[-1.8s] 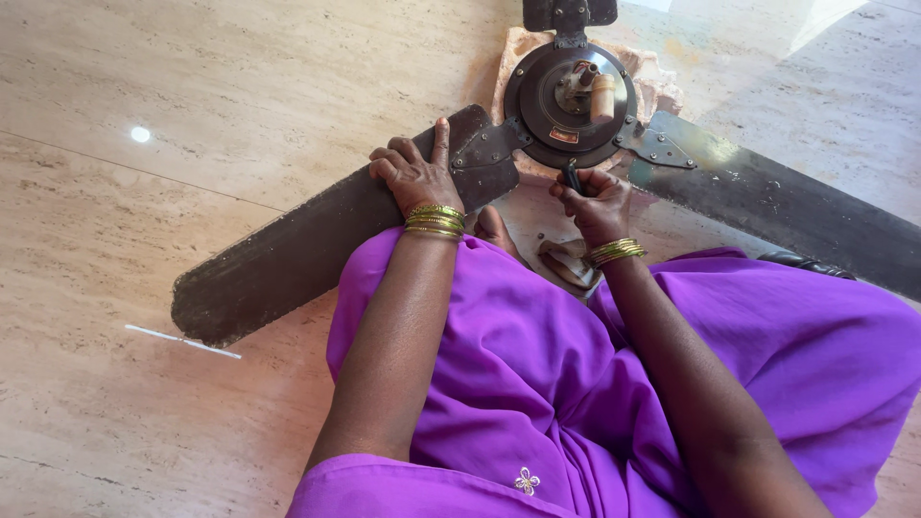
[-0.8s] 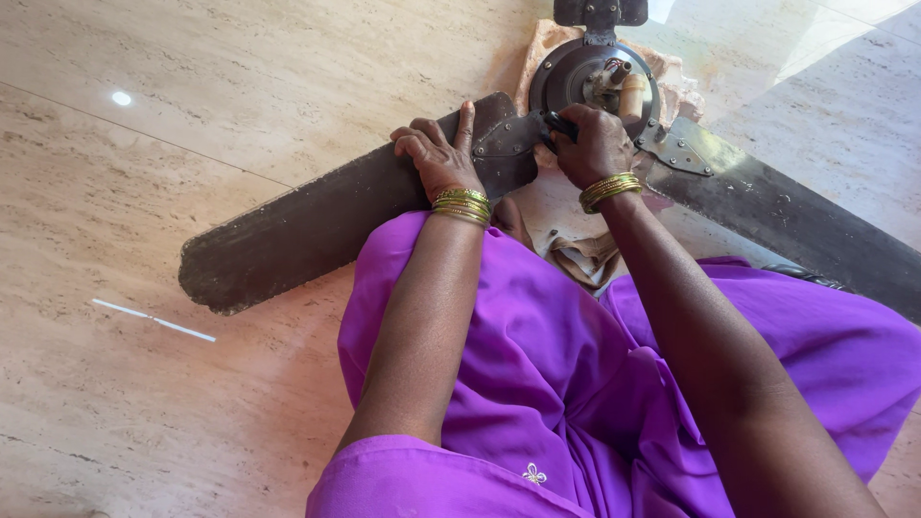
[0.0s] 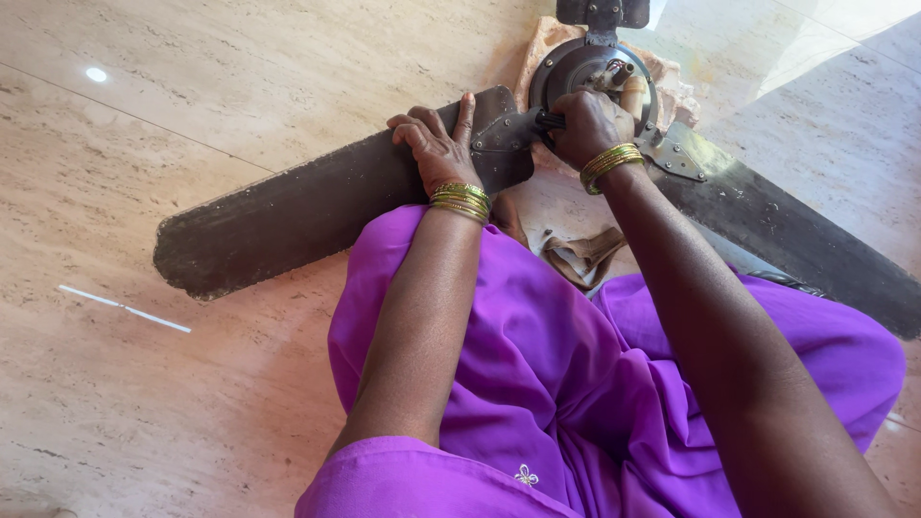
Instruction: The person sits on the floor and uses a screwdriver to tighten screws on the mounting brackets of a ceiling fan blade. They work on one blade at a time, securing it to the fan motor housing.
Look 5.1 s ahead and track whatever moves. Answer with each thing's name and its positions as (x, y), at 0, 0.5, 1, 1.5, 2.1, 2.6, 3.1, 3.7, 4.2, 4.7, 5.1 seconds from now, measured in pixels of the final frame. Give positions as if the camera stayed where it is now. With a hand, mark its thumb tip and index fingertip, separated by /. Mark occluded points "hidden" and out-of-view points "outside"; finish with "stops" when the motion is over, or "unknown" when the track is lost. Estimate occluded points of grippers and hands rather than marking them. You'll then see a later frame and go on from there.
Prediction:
black-handled screwdriver: (550, 121) (552, 116) (558, 120) (552, 122) (575, 233) (581, 228) (572, 237) (604, 216) (601, 122) (556, 98) (562, 95)
left hand: (454, 152)/(464, 88) (459, 153)/(468, 89) (461, 154)/(469, 88) (461, 152)/(469, 87) (468, 158)/(475, 86) (471, 171)/(481, 87) (471, 172)/(481, 90) (469, 171)/(474, 90) (464, 159)/(469, 90) stops
right hand: (549, 130)/(555, 118) (551, 132)/(557, 114) (556, 131)/(561, 116) (548, 133)/(556, 117) (560, 240)/(569, 227) (569, 235)/(576, 220) (563, 244)/(568, 228) (578, 224)/(584, 219) (587, 130)/(582, 116) (556, 111)/(557, 99) (554, 110)/(559, 97)

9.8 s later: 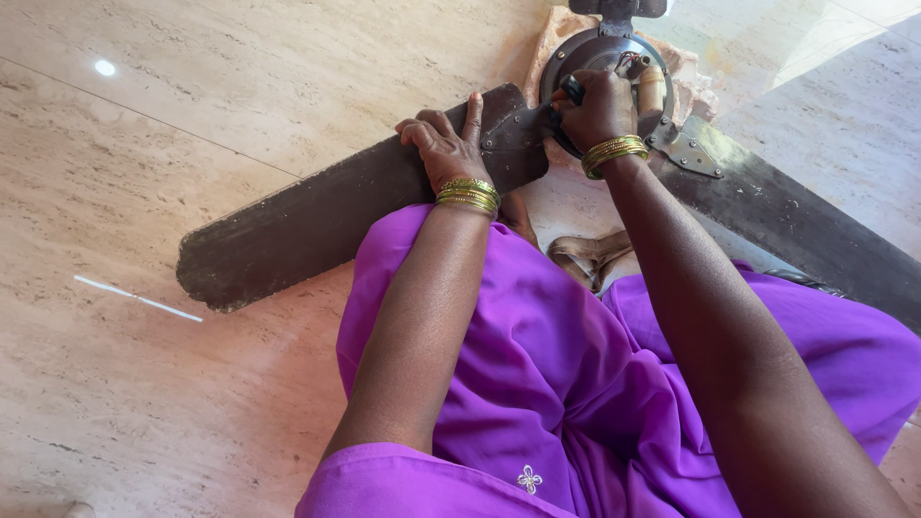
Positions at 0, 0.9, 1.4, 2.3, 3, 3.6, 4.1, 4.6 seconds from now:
black-handled screwdriver: (571, 89) (567, 102) (570, 90) (559, 96) (553, 99) (555, 86) (548, 88) (543, 92)

